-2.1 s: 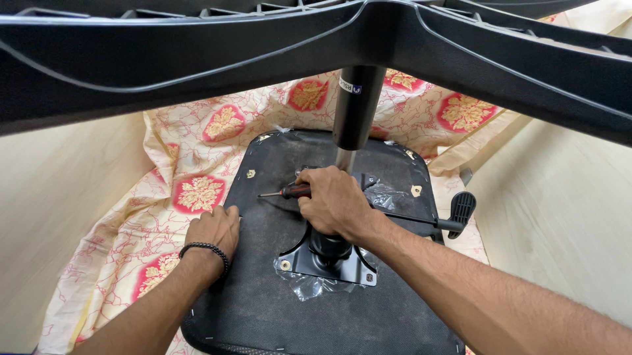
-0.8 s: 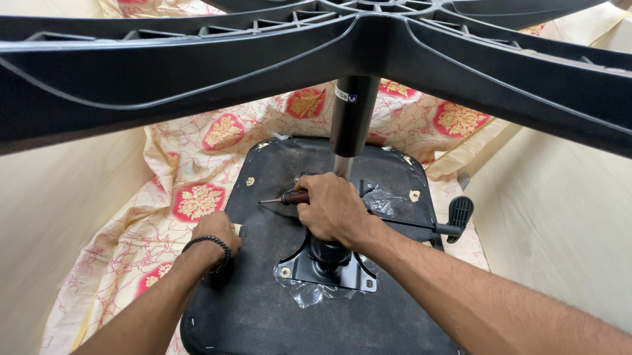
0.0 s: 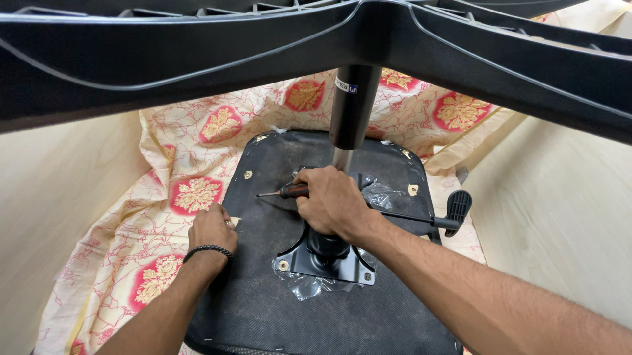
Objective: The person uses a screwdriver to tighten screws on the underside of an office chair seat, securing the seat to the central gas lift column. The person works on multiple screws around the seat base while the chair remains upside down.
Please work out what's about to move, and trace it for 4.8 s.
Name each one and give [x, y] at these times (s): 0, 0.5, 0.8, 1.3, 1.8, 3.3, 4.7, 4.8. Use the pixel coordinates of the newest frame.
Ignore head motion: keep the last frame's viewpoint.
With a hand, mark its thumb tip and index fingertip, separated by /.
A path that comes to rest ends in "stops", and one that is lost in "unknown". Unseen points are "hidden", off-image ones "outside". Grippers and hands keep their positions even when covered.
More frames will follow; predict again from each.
left hand: [229, 224]/[224, 220] [233, 222]/[222, 214] [234, 228]/[228, 217] [223, 235]/[226, 224] [223, 230]/[225, 223] [236, 229]/[228, 224] [237, 234]/[228, 231] [236, 235]/[224, 233]

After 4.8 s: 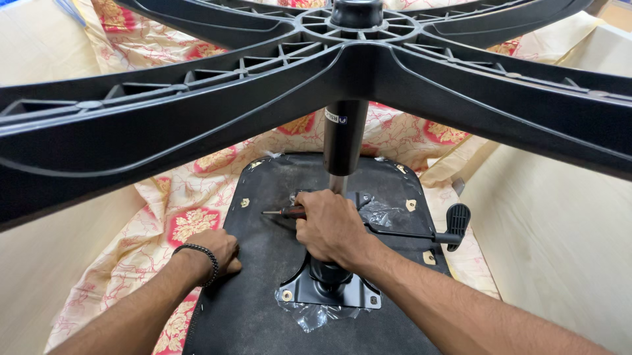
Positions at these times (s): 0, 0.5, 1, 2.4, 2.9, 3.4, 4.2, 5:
red and black screwdriver: [292, 212] [291, 213] [291, 213] [290, 209] [290, 213] [280, 223] [258, 301] [259, 290]
left hand: [234, 263]/[222, 261] [228, 255]/[225, 256] [235, 259]/[222, 258] [238, 255]/[229, 260] [233, 257]/[221, 256] [230, 260]/[219, 254] [219, 265]/[223, 259] [220, 267]/[223, 260]
right hand: [303, 218]/[306, 217] [303, 220]/[305, 217] [302, 221]/[305, 217] [299, 218]/[300, 210] [301, 220]/[298, 211] [296, 230]/[296, 221] [274, 331]/[284, 311] [258, 303]/[276, 289]

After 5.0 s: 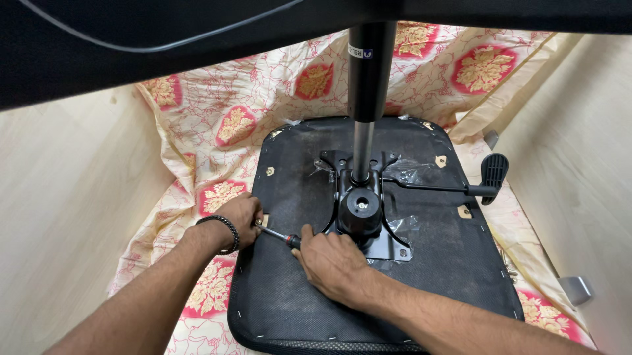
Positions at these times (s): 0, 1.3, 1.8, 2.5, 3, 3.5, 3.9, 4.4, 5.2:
red and black screwdriver: [293, 241] [304, 246] [311, 215] [300, 228] [286, 240] [280, 250] [292, 249] [296, 238] [287, 250]
left hand: [254, 228]/[256, 221] [245, 221]/[255, 221] [242, 218]/[244, 212] [227, 214]/[233, 209] [220, 206]/[225, 207] [225, 204]/[236, 207] [243, 214]/[245, 213] [246, 232]/[246, 223] [233, 216]/[236, 216]
right hand: [294, 252]/[310, 240] [309, 258]/[317, 240] [310, 234]/[319, 231] [302, 245]/[307, 238] [293, 258]/[305, 246] [288, 267]/[287, 236] [298, 264]/[299, 248] [303, 254]/[307, 242] [295, 268]/[309, 254]

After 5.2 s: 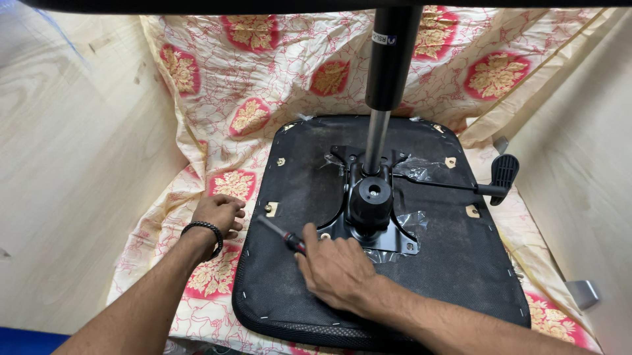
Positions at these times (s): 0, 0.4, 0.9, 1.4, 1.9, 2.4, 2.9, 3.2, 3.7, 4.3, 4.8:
red and black screwdriver: [291, 240] [302, 230] [293, 233] [298, 230] [277, 260] [282, 257] [309, 216] [309, 220] [311, 207] [311, 152] [313, 160]
left hand: [239, 205]/[242, 206] [246, 199]/[253, 204] [237, 190]/[247, 206] [230, 185]/[251, 209] [224, 185]/[249, 208] [224, 184]/[251, 207] [264, 213]/[258, 205] [259, 213]/[260, 206] [264, 211]/[260, 207] [269, 207]/[261, 205] [270, 217]/[265, 213]
right hand: [299, 257]/[312, 245] [312, 246]/[327, 235] [303, 251]/[313, 246] [303, 247]/[317, 246] [287, 279]/[296, 255] [298, 278]/[310, 265] [313, 236]/[332, 221] [315, 237]/[329, 238] [316, 226]/[336, 225] [320, 175]/[336, 162] [320, 179]/[337, 175]

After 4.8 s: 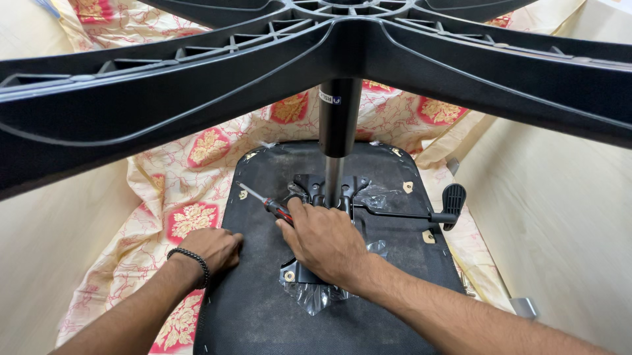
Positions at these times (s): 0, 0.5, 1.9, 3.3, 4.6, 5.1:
left hand: [236, 251]/[231, 246] [237, 250]/[230, 249] [234, 243]/[226, 246] [222, 236]/[221, 239] [231, 253]/[227, 246] [233, 247]/[226, 242]

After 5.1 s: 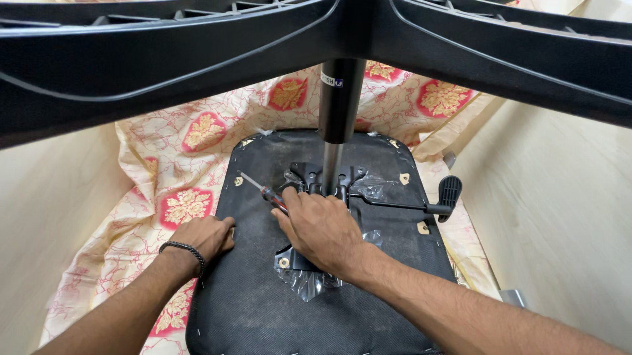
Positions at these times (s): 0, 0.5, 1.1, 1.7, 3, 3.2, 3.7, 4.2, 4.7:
red and black screwdriver: [270, 194] [273, 192] [270, 196] [273, 195] [265, 221] [259, 215] [244, 214] stops
right hand: [273, 214]/[292, 207] [276, 213]/[294, 205] [275, 218]/[292, 210] [275, 217]/[293, 210] [273, 223]/[288, 218] [261, 214]/[281, 208] [246, 219]/[263, 212] [248, 211]/[276, 216] [253, 215]/[282, 214]

